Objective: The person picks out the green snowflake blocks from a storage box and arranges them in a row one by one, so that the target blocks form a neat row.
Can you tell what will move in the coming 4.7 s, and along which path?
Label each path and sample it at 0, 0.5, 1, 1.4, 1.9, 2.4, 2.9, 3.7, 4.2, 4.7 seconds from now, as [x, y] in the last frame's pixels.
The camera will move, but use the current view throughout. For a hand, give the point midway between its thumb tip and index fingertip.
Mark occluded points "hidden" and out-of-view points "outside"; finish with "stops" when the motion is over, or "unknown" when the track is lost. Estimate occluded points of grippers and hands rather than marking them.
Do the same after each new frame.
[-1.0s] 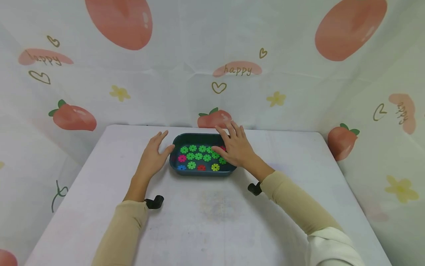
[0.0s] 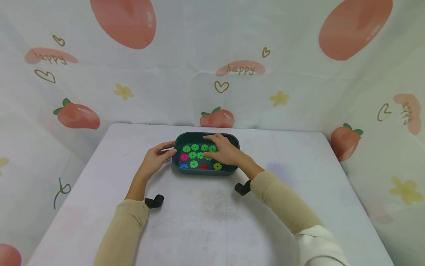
green snowflake block: [194, 165] [194, 165] [194, 165] [194, 165] [193, 164] [193, 165] [192, 165] [201, 151] [211, 142] [223, 136]
right hand: [201, 147] [196, 153] [189, 160] [189, 162] [189, 165] [189, 167] [189, 166] [199, 150] [209, 141] [222, 134]

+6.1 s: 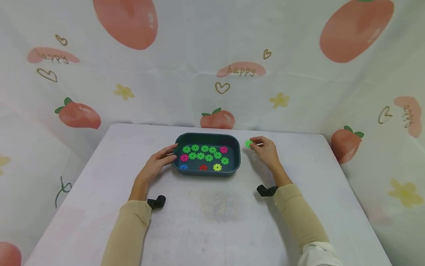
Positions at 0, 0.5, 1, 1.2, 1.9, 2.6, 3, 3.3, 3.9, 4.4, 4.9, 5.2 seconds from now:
green snowflake block: [248, 143] [249, 150] [249, 152] [249, 151] hidden hidden hidden hidden [250, 153] stops
right hand: [249, 142] [250, 148] [249, 151] [250, 150] [247, 141] [236, 137] [228, 140] unknown

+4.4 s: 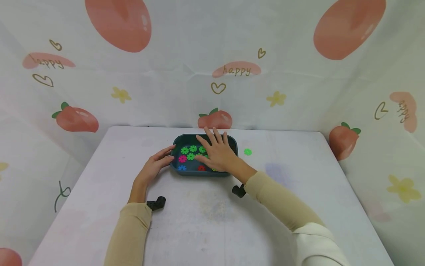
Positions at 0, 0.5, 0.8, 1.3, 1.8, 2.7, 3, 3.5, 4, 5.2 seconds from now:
green snowflake block: [191, 157] [191, 157] [191, 157] [191, 157] [191, 157] [190, 157] [190, 158] [190, 155] [193, 151] [217, 139]

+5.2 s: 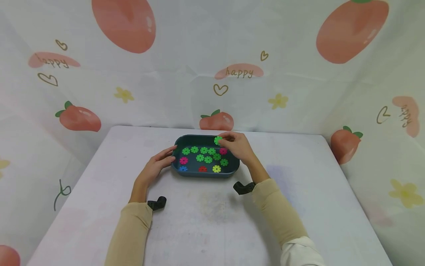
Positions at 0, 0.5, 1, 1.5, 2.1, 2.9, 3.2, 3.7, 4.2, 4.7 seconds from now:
green snowflake block: [218, 140] [231, 139] [240, 143] [248, 148] [256, 152] [256, 155] [256, 155] hidden hidden hidden
right hand: [216, 140] [230, 138] [239, 140] [248, 145] [257, 151] [258, 153] [258, 152] [253, 146] [247, 139] [238, 139]

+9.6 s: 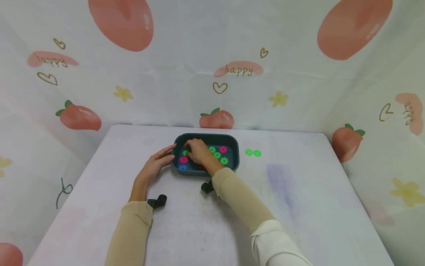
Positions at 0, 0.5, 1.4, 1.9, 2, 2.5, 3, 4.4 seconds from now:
green snowflake block: [185, 153] [186, 153] [186, 154] [187, 153] [188, 152] [192, 147] [198, 142] [233, 137]
right hand: [182, 151] [182, 151] [183, 153] [183, 152] [184, 152] [189, 146] [195, 141] [232, 136]

